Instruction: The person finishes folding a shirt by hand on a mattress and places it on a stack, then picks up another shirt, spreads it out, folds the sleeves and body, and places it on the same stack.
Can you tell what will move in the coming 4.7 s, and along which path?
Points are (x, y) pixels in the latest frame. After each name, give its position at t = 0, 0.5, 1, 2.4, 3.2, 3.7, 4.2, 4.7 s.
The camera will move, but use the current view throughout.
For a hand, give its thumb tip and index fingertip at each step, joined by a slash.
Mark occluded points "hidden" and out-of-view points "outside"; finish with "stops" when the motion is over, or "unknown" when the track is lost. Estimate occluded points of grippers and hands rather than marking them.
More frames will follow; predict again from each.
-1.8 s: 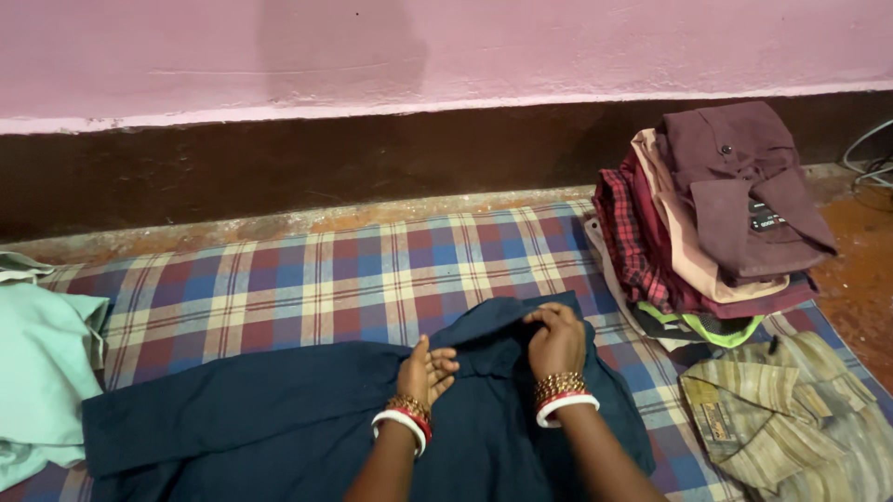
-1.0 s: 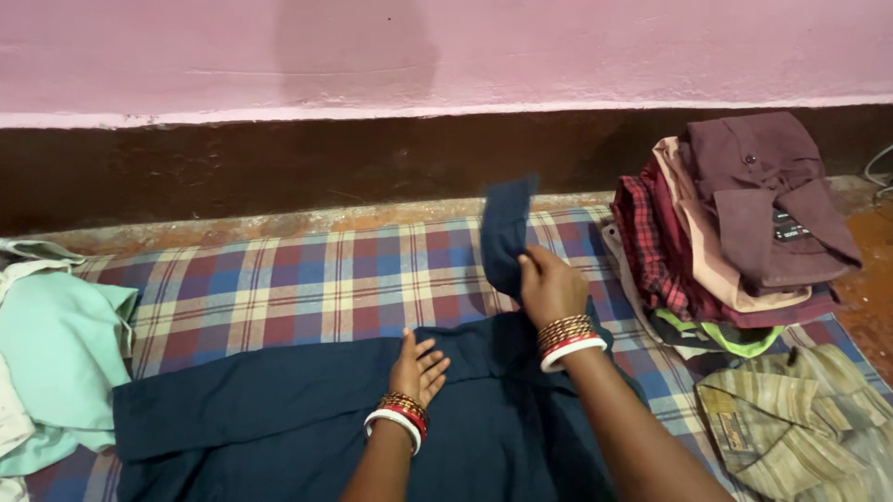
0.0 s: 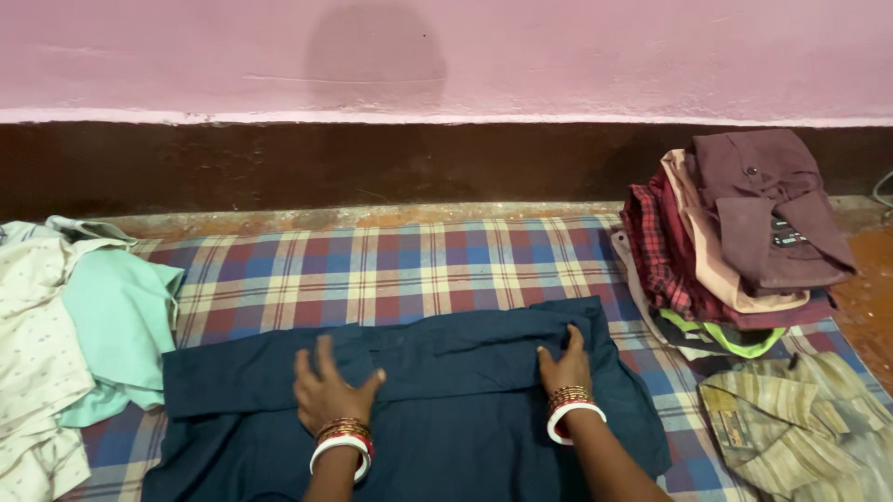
dark teal long-sleeved shirt: (416, 416) (423, 414) (414, 408) (420, 389) (433, 367) (445, 380) (425, 400) (436, 390)
left hand: (380, 379)/(321, 340) (286, 377)/(237, 372) (391, 376)/(378, 346) (321, 332)/(306, 307) (394, 371)/(384, 338) (241, 421)/(185, 453) (150, 428)/(123, 414) (236, 356)/(217, 357)
right hand: (546, 345)/(573, 323) (553, 347)/(578, 329) (460, 365)/(466, 330) (583, 283)/(598, 276) (451, 378)/(459, 345) (414, 479)/(413, 443) outside (448, 436)/(441, 421)

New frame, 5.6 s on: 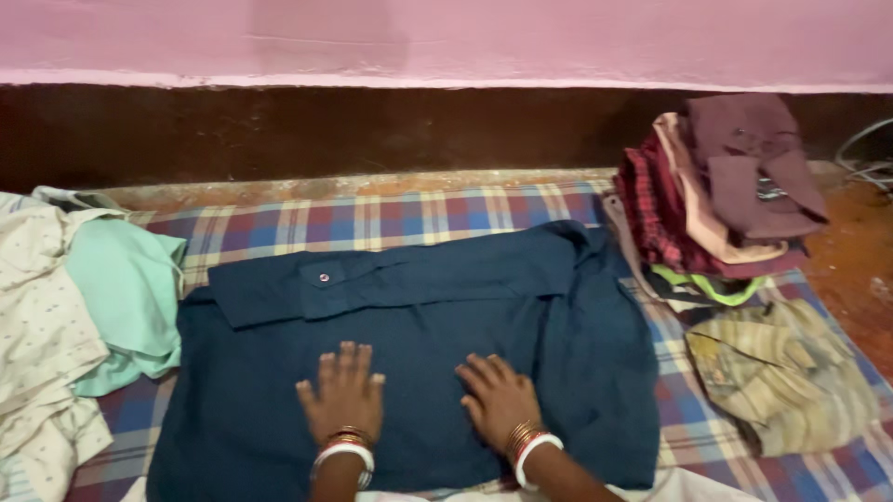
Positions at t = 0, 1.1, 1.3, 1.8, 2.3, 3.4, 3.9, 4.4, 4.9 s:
dark teal long-sleeved shirt: (412, 363) (383, 367) (382, 364) (388, 370) (389, 369) (413, 358) stops
left hand: (377, 379)/(361, 349) (485, 379)/(467, 363) (473, 373)/(460, 363) (523, 381)/(487, 345) (459, 350)/(476, 340) (511, 377)/(548, 386) (503, 385)/(496, 396) (517, 396)/(501, 381) (451, 405)/(431, 373)
right hand: (467, 402)/(461, 366) (616, 337)/(599, 334) (587, 360)/(595, 361) (585, 372)/(577, 364) (570, 303)/(561, 308) (628, 344)/(629, 342) (575, 350)/(577, 351) (591, 344)/(583, 328) (624, 335)/(619, 332)

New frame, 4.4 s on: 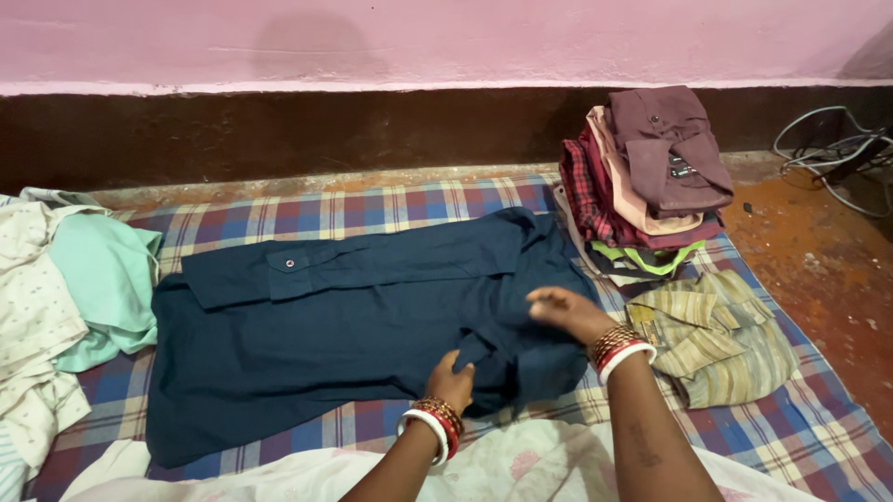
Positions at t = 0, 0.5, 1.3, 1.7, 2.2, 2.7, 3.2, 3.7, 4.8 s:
dark teal long-sleeved shirt: (374, 323) (376, 329) (382, 319) (391, 302) (390, 305) (389, 315) (387, 313) (382, 306) (373, 310)
left hand: (471, 366)/(459, 354) (404, 370)/(388, 343) (404, 407)/(408, 364) (349, 379)/(345, 351) (269, 407)/(263, 371) (194, 405)/(196, 394) (187, 361)/(191, 349) (187, 340)/(163, 319) (184, 373)/(126, 369)
right hand: (531, 312)/(527, 299) (571, 309)/(567, 307) (509, 331)/(513, 306) (561, 299)/(558, 282) (552, 295)/(548, 280) (561, 314)/(557, 315) (556, 278)/(550, 277) (523, 260)/(532, 243) (424, 382)/(422, 342)

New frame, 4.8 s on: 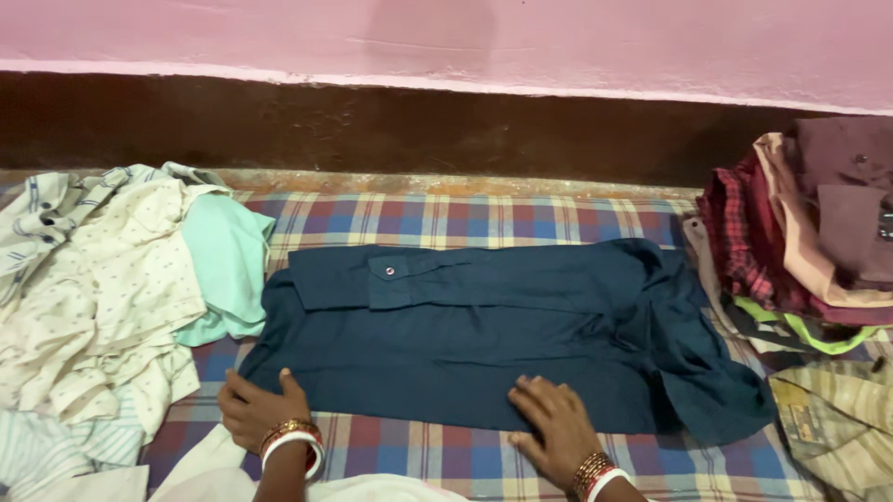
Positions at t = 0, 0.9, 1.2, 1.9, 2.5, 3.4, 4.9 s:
dark teal long-sleeved shirt: (474, 337) (482, 337) (475, 335) (477, 340) (493, 361) (477, 337) (481, 340)
left hand: (288, 373)/(239, 362) (295, 328)/(274, 304) (462, 354)/(455, 318) (464, 366)/(443, 338) (552, 327)/(536, 308) (316, 344)/(340, 358) (300, 333)/(335, 340)
right hand: (523, 426)/(524, 381) (522, 375)/(528, 369) (520, 371)/(526, 369) (695, 381)/(716, 372) (560, 313)/(559, 284) (633, 404)/(634, 374) (673, 353)/(668, 349)

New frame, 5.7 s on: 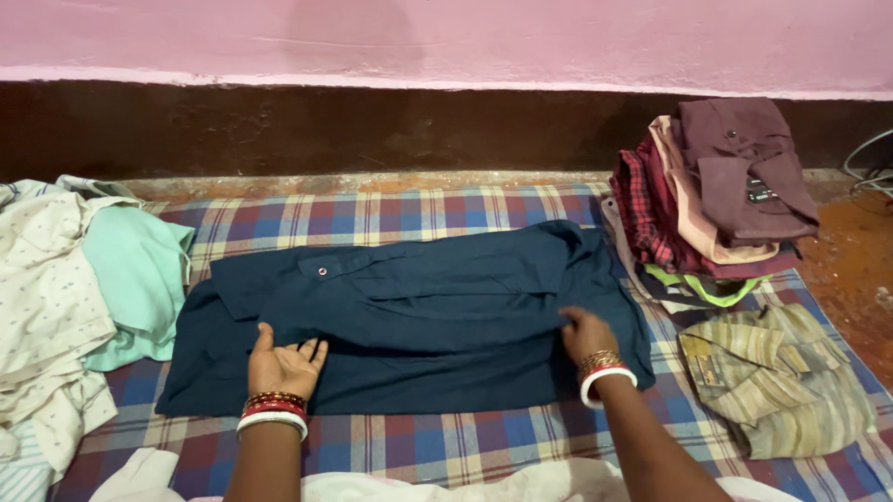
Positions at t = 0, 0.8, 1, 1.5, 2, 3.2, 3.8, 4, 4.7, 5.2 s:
left hand: (261, 321)/(297, 326) (262, 298)/(296, 283) (265, 274)/(303, 253) (256, 291)/(293, 264) (264, 307)/(297, 282) (366, 365)/(354, 337) (349, 364)/(338, 340) (396, 359)/(380, 333) (360, 353)/(367, 333) (281, 317)/(286, 309)
right hand: (567, 325)/(562, 309) (496, 337)/(493, 338) (451, 356)/(435, 353) (541, 314)/(533, 312) (551, 327)/(541, 345) (560, 341)/(575, 312) (598, 335)/(602, 320) (512, 330)/(508, 321) (507, 302)/(508, 298) (568, 310)/(565, 301)

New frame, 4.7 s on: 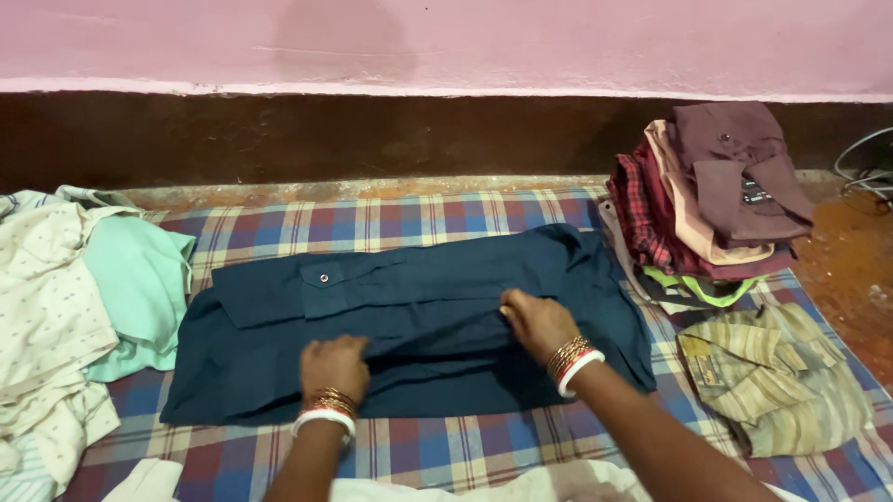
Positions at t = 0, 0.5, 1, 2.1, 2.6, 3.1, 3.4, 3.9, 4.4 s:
dark teal long-sleeved shirt: (414, 332) (420, 332) (417, 335) (418, 335) (415, 339) (418, 337) (418, 340) (411, 335) (412, 355)
left hand: (359, 361)/(366, 340) (279, 327)/(284, 318) (276, 317)/(287, 301) (414, 363)/(404, 332) (324, 362)/(301, 336) (261, 381)/(197, 380) (253, 379)/(158, 434) (258, 388)/(169, 407) (248, 423)/(168, 434)
right hand: (507, 307)/(507, 302) (567, 314)/(563, 304) (565, 316)/(566, 299) (430, 382)/(422, 349) (554, 345)/(566, 316) (590, 358)/(634, 349) (597, 367)/(647, 374) (604, 325)/(614, 338) (583, 351)/(615, 329)

